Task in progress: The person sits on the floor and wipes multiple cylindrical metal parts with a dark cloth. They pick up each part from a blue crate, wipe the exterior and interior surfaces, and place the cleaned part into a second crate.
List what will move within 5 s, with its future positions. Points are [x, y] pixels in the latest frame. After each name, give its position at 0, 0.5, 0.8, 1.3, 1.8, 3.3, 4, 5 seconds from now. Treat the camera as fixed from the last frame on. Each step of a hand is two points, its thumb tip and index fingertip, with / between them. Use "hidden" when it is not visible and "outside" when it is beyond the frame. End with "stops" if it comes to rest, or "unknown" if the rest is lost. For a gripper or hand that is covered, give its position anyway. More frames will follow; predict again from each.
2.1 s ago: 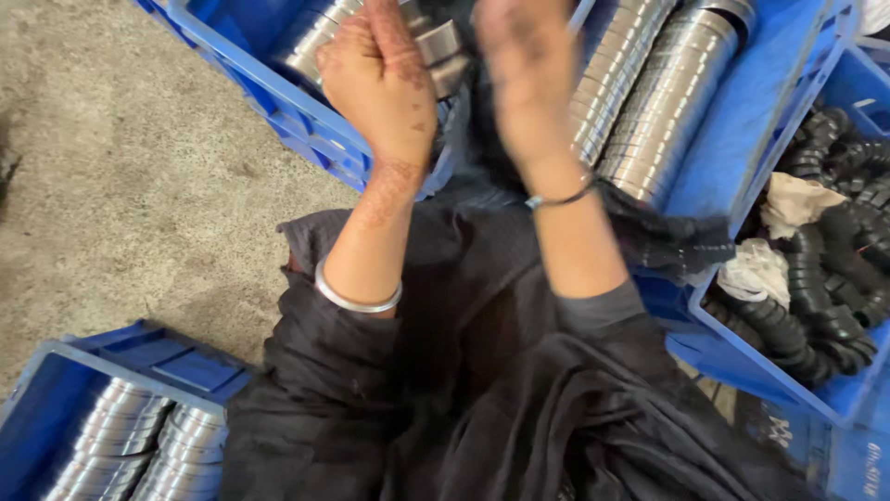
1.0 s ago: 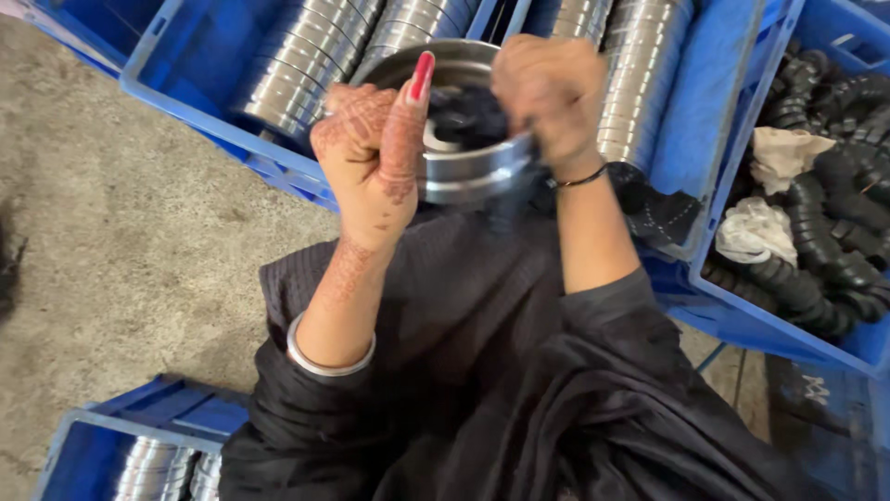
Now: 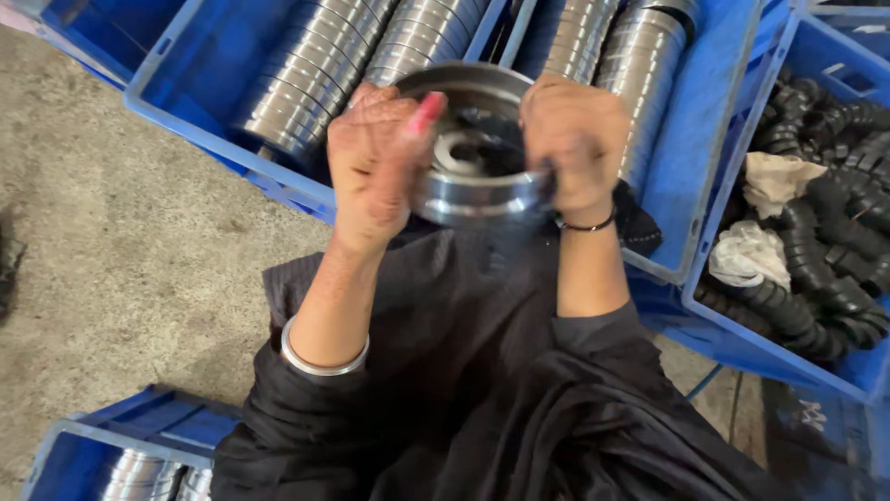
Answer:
dark dotted cloth: [515, 216] [544, 220] [574, 185] [456, 218] [511, 215] [427, 208] [399, 194] [513, 250]
cylindrical steel drum part: [473, 146] [506, 130] [449, 126] [407, 124] [460, 134] [395, 137] [370, 142] [433, 174]
left hand: [429, 106]/[419, 159] [414, 111]/[463, 94] [403, 111]/[448, 100] [327, 38]/[398, 39] [467, 142]/[434, 54] [382, 108]/[398, 69] [351, 109]/[374, 80] [341, 129]/[440, 112]
right hand: [569, 134]/[541, 163] [636, 121]/[581, 156] [677, 96]/[618, 137] [430, 175]/[417, 136] [425, 197]/[411, 147] [432, 232]/[423, 188] [377, 254]/[406, 155] [568, 143]/[483, 101]

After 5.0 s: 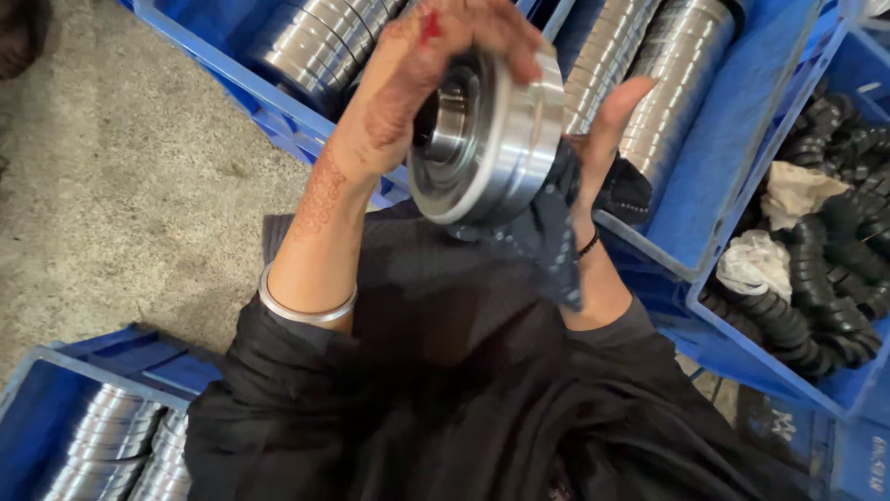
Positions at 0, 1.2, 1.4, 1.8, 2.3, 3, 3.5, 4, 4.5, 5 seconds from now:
dark dotted cloth: [542, 230] [501, 214] [515, 197] [596, 216] [573, 201] [557, 232] [568, 163] [616, 99] [598, 116] [627, 112]
cylindrical steel drum part: [484, 132] [480, 104] [525, 85] [665, 75] [711, 120] [684, 50] [672, 59] hidden hidden hidden
left hand: [420, 52]/[514, 61] outside outside/[493, 9] [595, 133]/[593, 78] [575, 235]/[579, 141] [580, 228]/[541, 204] [594, 113]/[582, 98] unknown
right hand: [629, 125]/[538, 68] [615, 93]/[495, 58] [616, 100]/[563, 73] [776, 126]/[738, 60] [738, 137]/[768, 132] [664, 47]/[694, 49] [627, 62]/[647, 56] [651, 63]/[691, 47] [659, 95]/[699, 83] [709, 111]/[702, 111]

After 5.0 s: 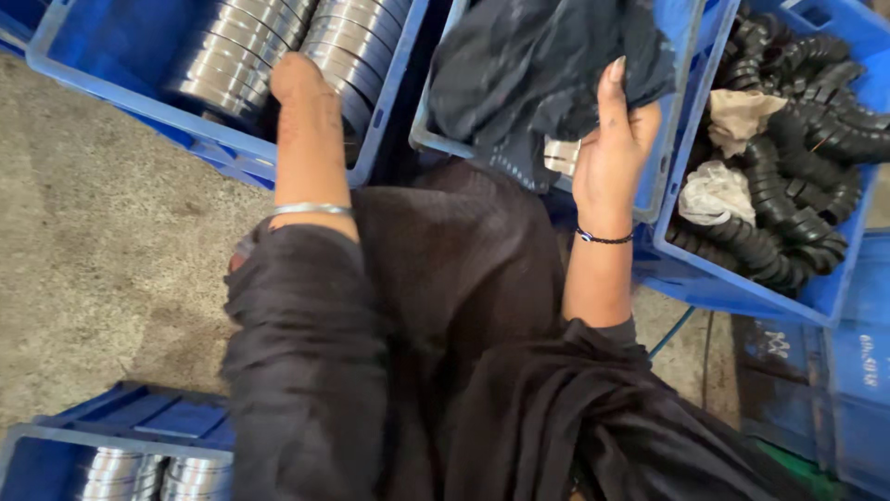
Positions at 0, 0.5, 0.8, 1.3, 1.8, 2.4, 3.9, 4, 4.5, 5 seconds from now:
dark dotted cloth: [542, 77] [536, 62] [421, 32] [434, 21] [446, 41] [454, 36] [468, 88] [472, 48] [511, 101] [509, 149]
cylindrical steel drum part: [341, 114] [223, 94] [343, 43] [417, 95] [418, 95] [433, 84] [388, 137] [384, 135] [417, 120] [413, 118]
left hand: [298, 35]/[309, 45] outside/[296, 28] [384, 6]/[393, 50] [352, 15]/[348, 86] [395, 51]/[375, 117] [456, 67]/[439, 94] [334, 50]/[422, 39] [338, 45]/[408, 36] [352, 43]/[434, 12] [369, 24]/outside
right hand: [620, 58]/[614, 60] [583, 69]/[588, 39] [447, 38]/[438, 32] outside [501, 20]/[445, 17] [528, 16]/[498, 31] [486, 96]/[459, 77] [451, 141]/[433, 99] [424, 201]/[397, 144] [410, 200]/[389, 149]

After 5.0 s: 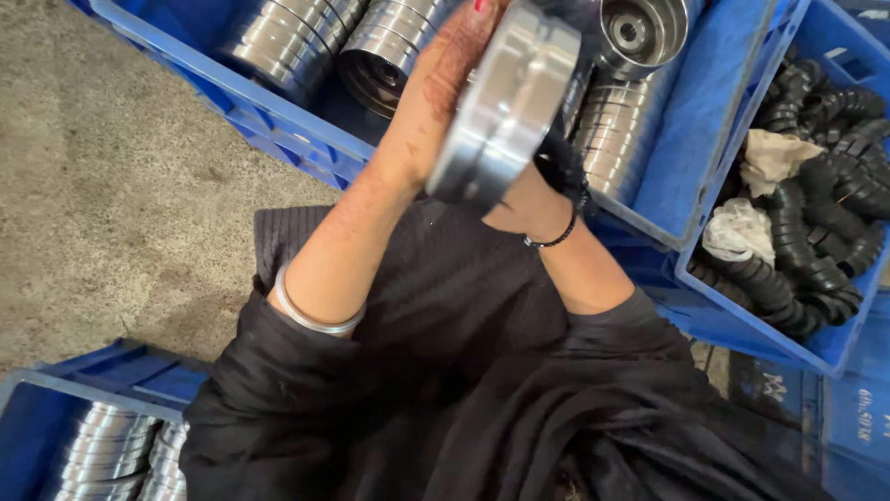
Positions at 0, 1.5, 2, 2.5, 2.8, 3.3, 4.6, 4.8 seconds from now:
dark dotted cloth: [563, 160] [551, 159] [550, 161] [530, 204] [516, 199] [502, 237] [488, 209] [498, 201]
cylindrical steel drum part: [503, 109] [483, 87] [507, 115] [516, 125] [509, 125] [507, 96] [469, 89] [466, 81]
left hand: [474, 14]/outside [482, 22]/outside [497, 53]/[569, 42] [495, 39]/[536, 28] [487, 30]/[548, 30] [466, 24]/[519, 14] [418, 21]/[469, 14] [414, 16]/[485, 23]
right hand: [456, 193]/[446, 140] [613, 113]/[599, 87] [601, 127]/[644, 88] [519, 166]/[487, 150] [515, 159]/[497, 112] [513, 166]/[509, 129] [485, 168]/[484, 140] [456, 219]/[475, 174]

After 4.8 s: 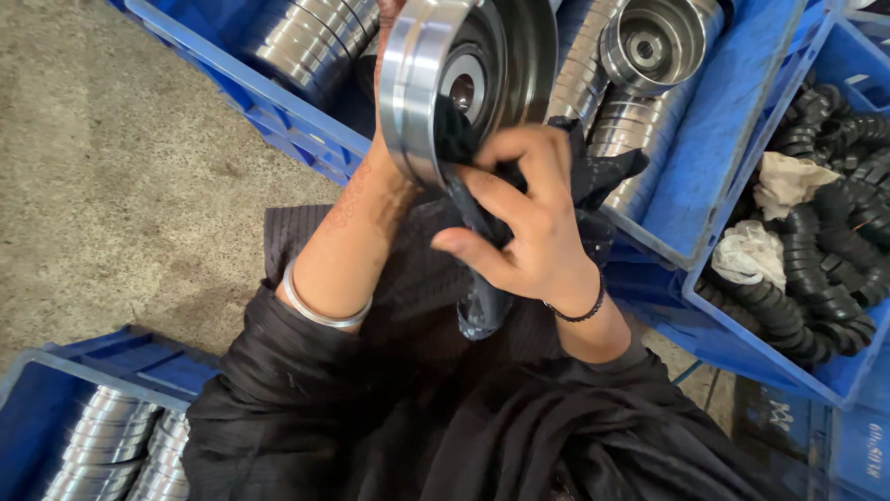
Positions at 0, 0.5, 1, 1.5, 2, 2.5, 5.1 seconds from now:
dark dotted cloth: [494, 202] [572, 259] [509, 192] [489, 236] [549, 249] [649, 205] [575, 286]
cylindrical steel drum part: [466, 84] [527, 120] [504, 57] [554, 75] [642, 45] hidden hidden
left hand: [414, 19]/[485, 26] [456, 2]/[500, 23] [384, 17]/[423, 0] [460, 56]/[444, 114] outside/[486, 37] unknown
right hand: [452, 219]/[472, 175] [617, 137]/[592, 111] [521, 136]/[547, 119] [519, 132]/[527, 113] [580, 115]/[577, 172] [717, 114]/[687, 139] [687, 431]/[669, 366]

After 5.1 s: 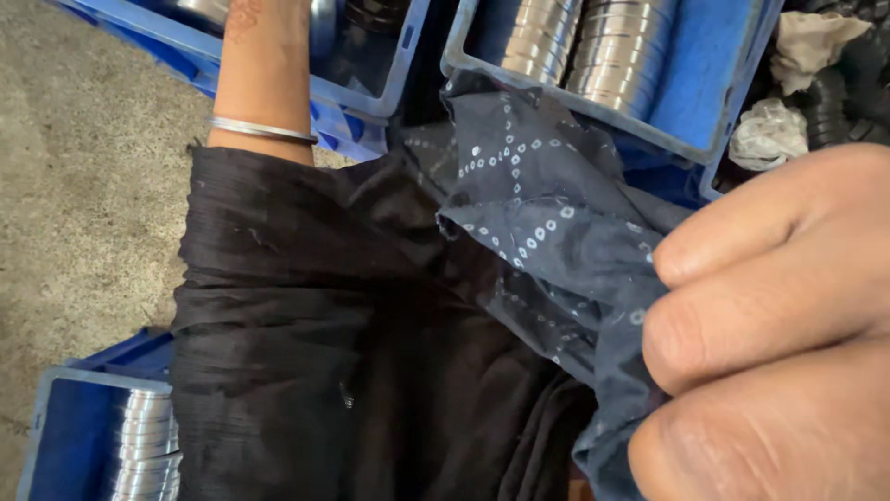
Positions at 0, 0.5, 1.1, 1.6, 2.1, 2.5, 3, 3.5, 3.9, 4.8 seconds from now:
dark dotted cloth: [563, 250] [571, 226] [511, 50] [464, 95] [504, 131] [483, 115] [495, 156] [508, 107] [365, 121] [463, 103]
right hand: [721, 422]/[691, 325] [712, 256]/[660, 205] outside outside outside outside outside outside [345, 20]/outside outside

